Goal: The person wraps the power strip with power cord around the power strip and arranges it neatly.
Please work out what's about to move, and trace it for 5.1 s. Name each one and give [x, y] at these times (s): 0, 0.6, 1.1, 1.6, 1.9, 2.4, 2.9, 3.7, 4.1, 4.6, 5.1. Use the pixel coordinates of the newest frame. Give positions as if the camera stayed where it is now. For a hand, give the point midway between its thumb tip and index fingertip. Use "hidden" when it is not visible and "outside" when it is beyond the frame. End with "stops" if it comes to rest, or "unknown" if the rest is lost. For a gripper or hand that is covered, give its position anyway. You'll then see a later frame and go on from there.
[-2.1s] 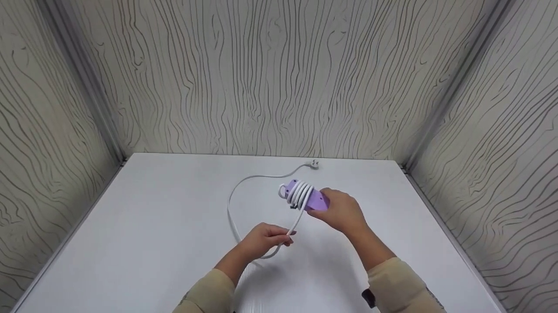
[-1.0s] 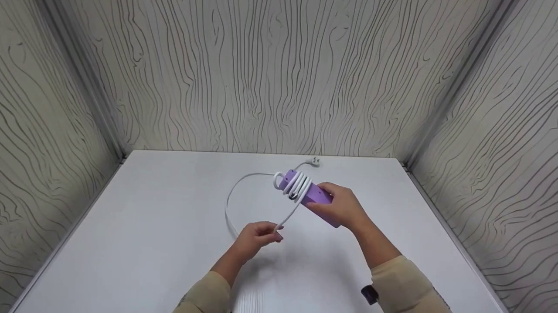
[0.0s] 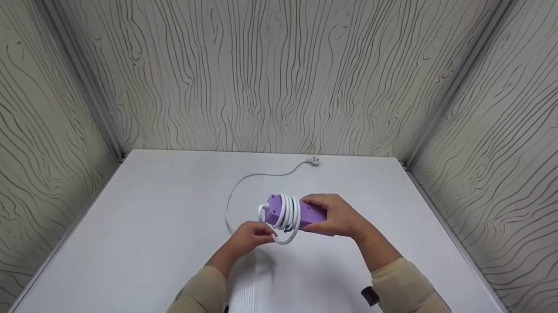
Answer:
purple power strip with white cord: [299, 215] [291, 235] [288, 248] [286, 249] [283, 244] [288, 231] [295, 222] [303, 208] [309, 201] [312, 198] [311, 192]
left hand: [283, 245] [273, 238] [274, 222] [273, 211] [277, 209] [287, 213] [300, 219] [291, 225] [292, 229] [295, 235] [297, 241]
right hand: [305, 224] [300, 244] [298, 258] [295, 259] [296, 254] [303, 242] [307, 233] [317, 223] [323, 215] [328, 212] [326, 206]

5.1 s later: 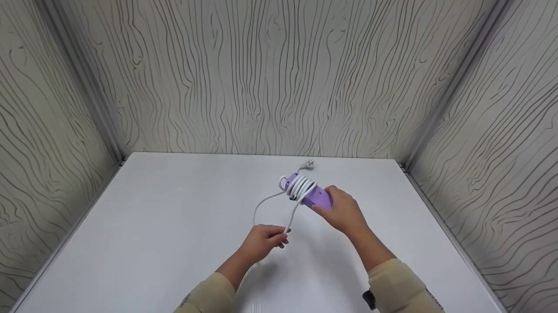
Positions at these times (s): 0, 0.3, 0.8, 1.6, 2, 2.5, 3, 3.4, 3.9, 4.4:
purple power strip with white cord: [310, 193] [307, 192] [299, 200] [292, 220] [290, 240] [288, 258] [287, 257] [289, 247] [294, 236] [297, 226]
right hand: [325, 207] [320, 207] [312, 211] [302, 228] [304, 245] [304, 262] [304, 263] [304, 255] [311, 244] [311, 237]

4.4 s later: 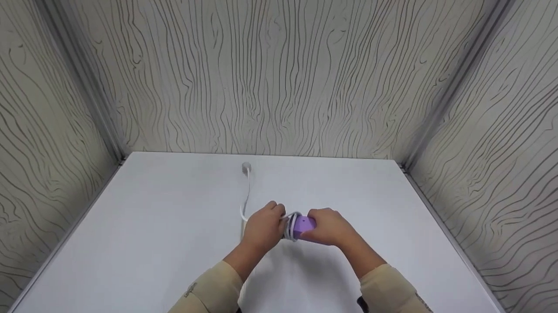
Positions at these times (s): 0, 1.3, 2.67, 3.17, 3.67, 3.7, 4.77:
purple power strip with white cord: [296, 226] [304, 203] [302, 198] [297, 214] [290, 240] [290, 241] [287, 251]
left hand: [292, 225] [299, 250] [295, 257] [290, 254] [278, 238] [278, 238] [277, 214]
right hand: [310, 237] [317, 216] [314, 211] [309, 224] [305, 247] [304, 248] [301, 258]

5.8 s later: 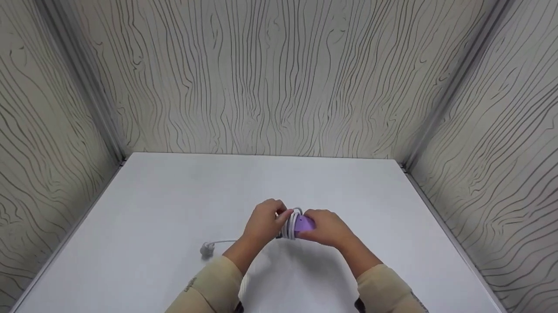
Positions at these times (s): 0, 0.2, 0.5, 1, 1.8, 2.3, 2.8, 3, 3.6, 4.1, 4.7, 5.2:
purple power strip with white cord: [296, 225] [299, 217] [300, 208] [299, 206] [297, 196] [291, 212] [285, 235] [285, 239] [281, 243] [285, 228] [287, 217] [293, 207]
left hand: [296, 222] [299, 226] [300, 230] [299, 235] [293, 238] [288, 237] [275, 233] [281, 231] [283, 226] [295, 219] [295, 223] [291, 233]
right hand: [307, 235] [310, 228] [312, 221] [311, 218] [309, 210] [302, 220] [303, 243] [301, 247] [297, 250] [299, 238] [301, 230] [310, 221]

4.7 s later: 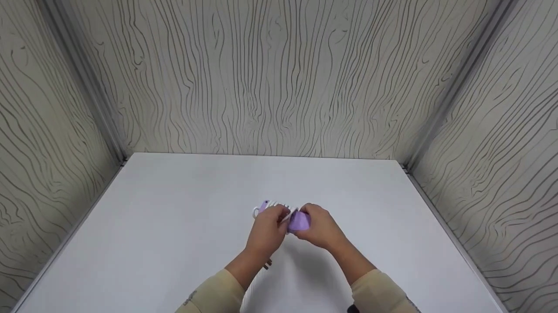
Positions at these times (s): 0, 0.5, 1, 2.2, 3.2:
purple power strip with white cord: [289, 217] [295, 207] [297, 207] [293, 224] [287, 230]
left hand: [297, 224] [293, 234] [291, 234] [277, 242] [274, 242]
right hand: [303, 230] [312, 222] [313, 220] [311, 237] [304, 242]

